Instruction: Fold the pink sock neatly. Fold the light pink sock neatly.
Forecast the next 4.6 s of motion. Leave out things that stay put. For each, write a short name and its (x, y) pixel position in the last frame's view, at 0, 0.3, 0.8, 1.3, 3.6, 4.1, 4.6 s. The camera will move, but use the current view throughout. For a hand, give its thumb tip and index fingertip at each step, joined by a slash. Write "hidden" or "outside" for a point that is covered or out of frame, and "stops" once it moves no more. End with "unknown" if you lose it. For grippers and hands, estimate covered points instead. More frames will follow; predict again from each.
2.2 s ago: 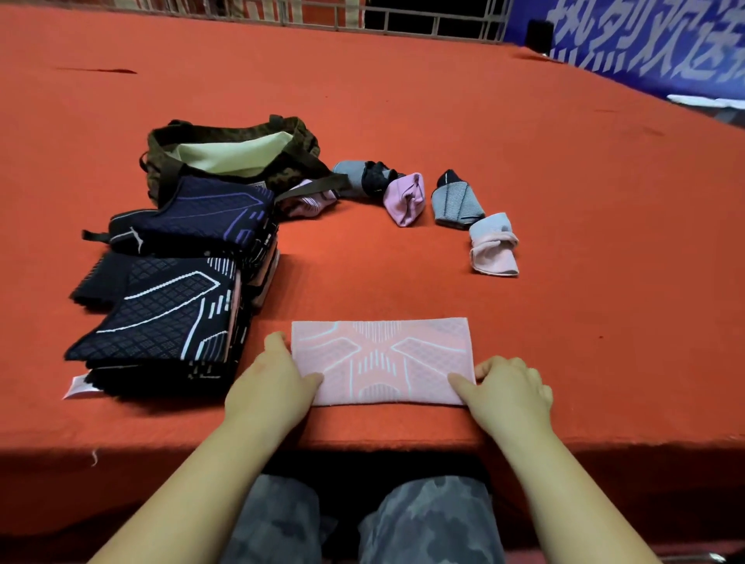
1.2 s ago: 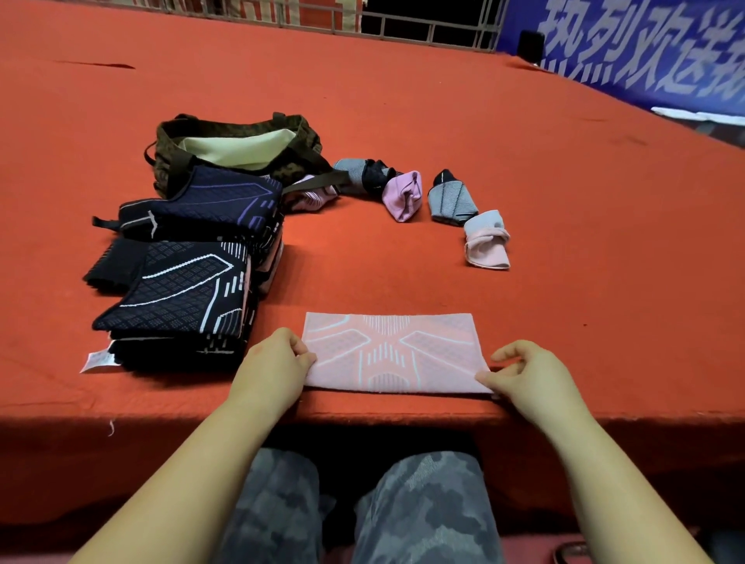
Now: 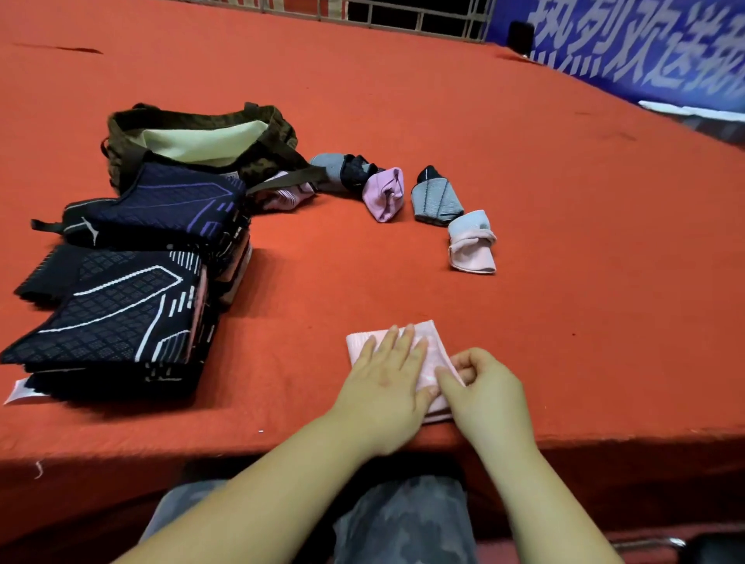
pink patterned sock: (403, 367) (403, 374) (365, 344) (195, 273) hidden (131, 301) (131, 301)
light pink sock: (471, 242) (471, 242) (471, 242) (471, 242) (474, 235) (463, 265) (356, 326)
left hand: (434, 387)/(424, 325) (437, 388)/(425, 337) (358, 310)/(355, 323) (108, 250)/(120, 262) (466, 255)/(460, 232) (436, 292)/(449, 275) (330, 313)/(353, 313)
right hand: (440, 368)/(448, 370) (442, 378)/(453, 362) (376, 311)/(350, 308) (206, 276)/(213, 276) unknown

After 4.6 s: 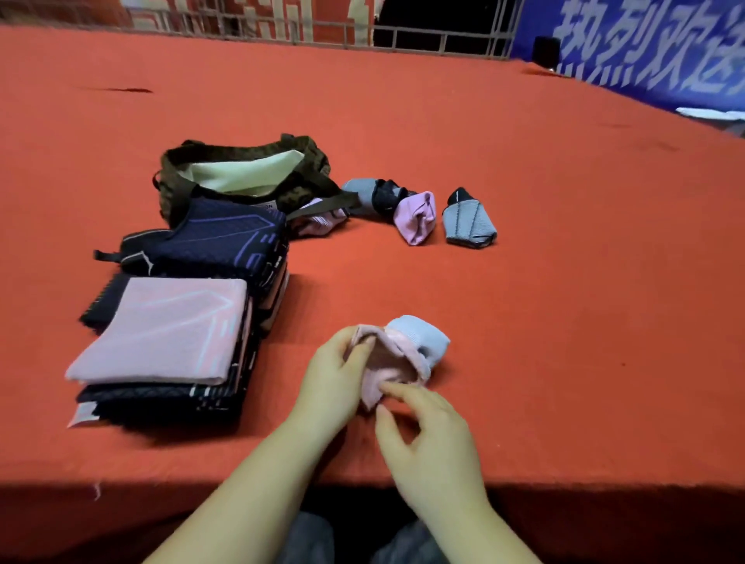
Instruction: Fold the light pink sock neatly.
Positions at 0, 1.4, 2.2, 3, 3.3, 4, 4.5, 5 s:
light pink sock: (396, 358) (382, 315) (425, 361) (417, 398) (412, 396) (411, 402) (434, 376) (444, 397)
left hand: (368, 343)/(390, 343) (288, 276)/(309, 285) (334, 309)/(334, 314) (336, 383)/(346, 332) (371, 393)/(360, 352) (353, 364)/(368, 370) (437, 384)/(436, 340) (456, 413)/(452, 364)
right hand: (385, 404)/(378, 381) (488, 313)/(473, 316) (514, 330)/(507, 325) (494, 392)/(491, 363) (418, 396)/(426, 357) (343, 343)/(340, 377) (451, 368)/(458, 351) (469, 391)/(491, 380)

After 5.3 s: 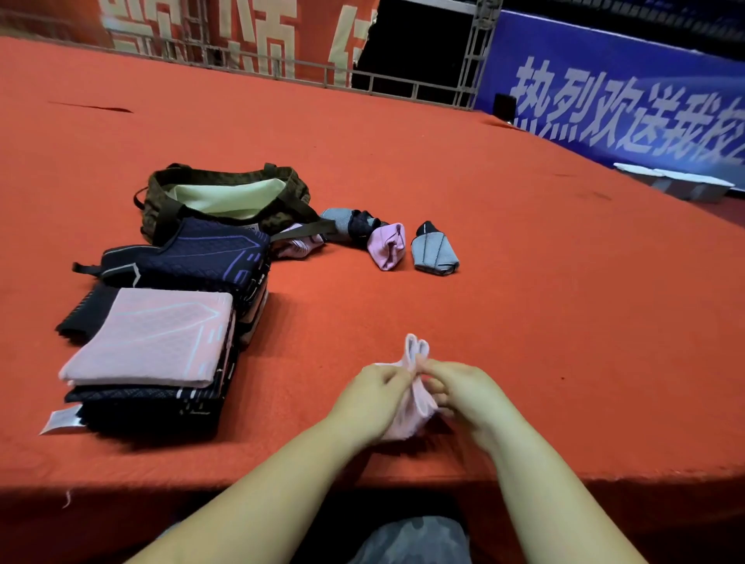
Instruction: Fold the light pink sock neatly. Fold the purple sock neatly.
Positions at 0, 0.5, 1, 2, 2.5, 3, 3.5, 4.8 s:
light pink sock: (410, 392) (325, 286) (208, 227) (212, 251) stops
black and purple patterned sock: (387, 245) (387, 245) (387, 245) (387, 245) (387, 245) (388, 245) (386, 272) (381, 372)
left hand: (425, 358)/(424, 382) (304, 272)/(319, 268) (178, 215)/(166, 189) (225, 221)/(231, 196) (375, 257)/(371, 241) (388, 267)/(388, 248) (374, 295)/(383, 278) (359, 368)/(354, 366)
right hand: (411, 358)/(413, 375) (339, 286)/(333, 297) (229, 221)/(246, 183) (270, 231)/(288, 203) unknown

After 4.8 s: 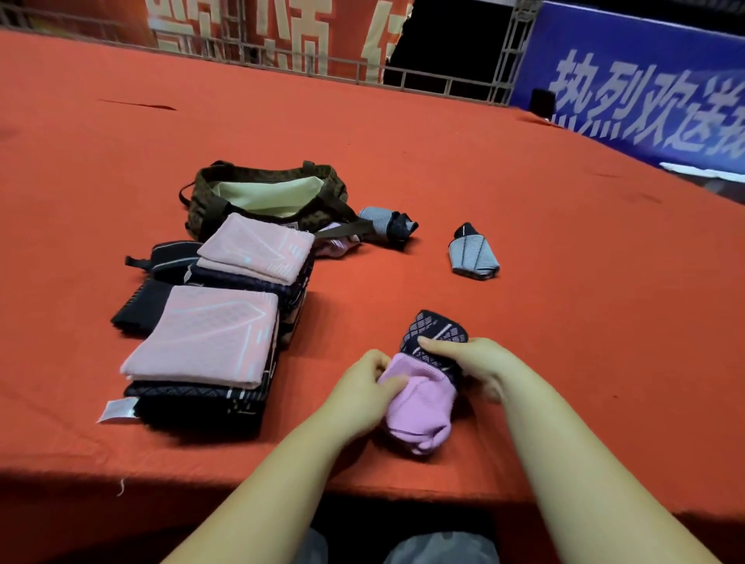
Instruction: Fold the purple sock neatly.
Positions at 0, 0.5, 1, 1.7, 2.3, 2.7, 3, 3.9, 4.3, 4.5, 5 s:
black and purple patterned sock: (425, 381) (417, 357) (419, 356) (469, 341) (454, 399) (459, 402) (451, 387) (464, 410) (481, 425) (465, 410) (455, 381)
left hand: (402, 376)/(397, 374) (381, 333)/(391, 337) (392, 329)/(385, 335) (344, 312)/(362, 304) (374, 354)/(358, 361) (396, 397)/(376, 411) (378, 347)/(353, 329) (416, 355)/(395, 337) (422, 349)/(412, 341) (403, 355)/(377, 327) (341, 322)/(362, 322)
right hand: (411, 347)/(420, 357) (429, 316)/(431, 323) (434, 305)/(424, 288) (593, 324)/(581, 331) (520, 382)/(537, 376) (411, 428)/(420, 383) (448, 382)/(447, 370) (465, 345)/(451, 356) (455, 367)/(459, 382) (464, 398)/(464, 371) (537, 357)/(537, 359)

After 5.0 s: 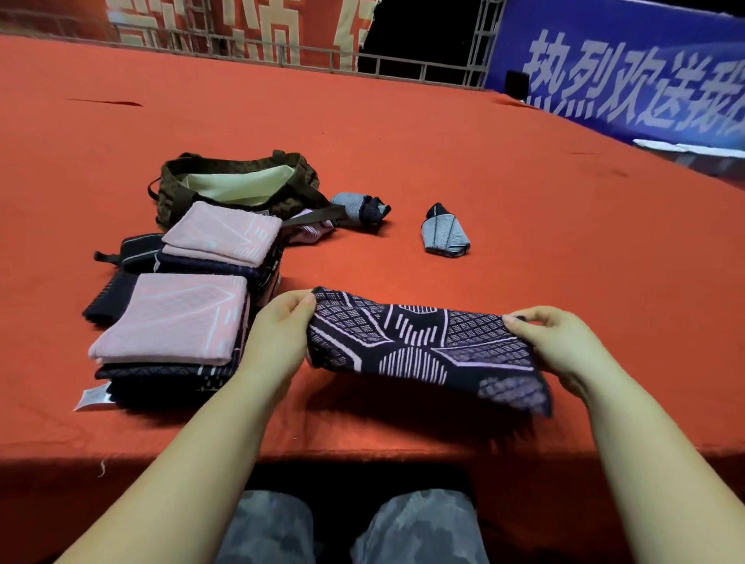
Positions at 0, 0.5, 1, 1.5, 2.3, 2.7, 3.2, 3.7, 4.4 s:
black and purple patterned sock: (421, 347) (426, 378) (415, 377) (417, 375) (415, 378) (382, 357) (414, 389) (406, 365) (232, 198)
left hand: (309, 298)/(330, 298) (341, 381)/(329, 381) (338, 329)/(329, 343) (370, 322)/(359, 322) (346, 351)/(347, 359) (375, 353)/(385, 345) (437, 399)/(433, 356) (420, 319)/(415, 350) (211, 189)/(214, 191)
right hand: (498, 320)/(499, 323) (365, 382)/(379, 339) (380, 335)/(382, 333) (376, 326)/(377, 324) (353, 351)/(345, 351) (364, 338)/(368, 331) (441, 382)/(453, 384) (414, 336)/(402, 334) (269, 201)/(303, 174)

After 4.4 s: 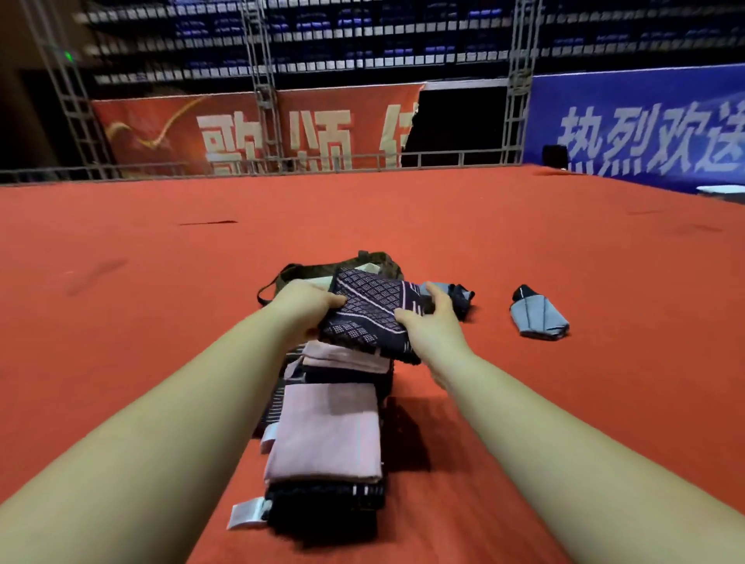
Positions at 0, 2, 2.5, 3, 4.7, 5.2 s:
black and purple patterned sock: (372, 314) (350, 338) stops
black and purple patterned sock: (401, 319) (401, 319) (430, 340) (468, 368) (534, 463) (533, 427)

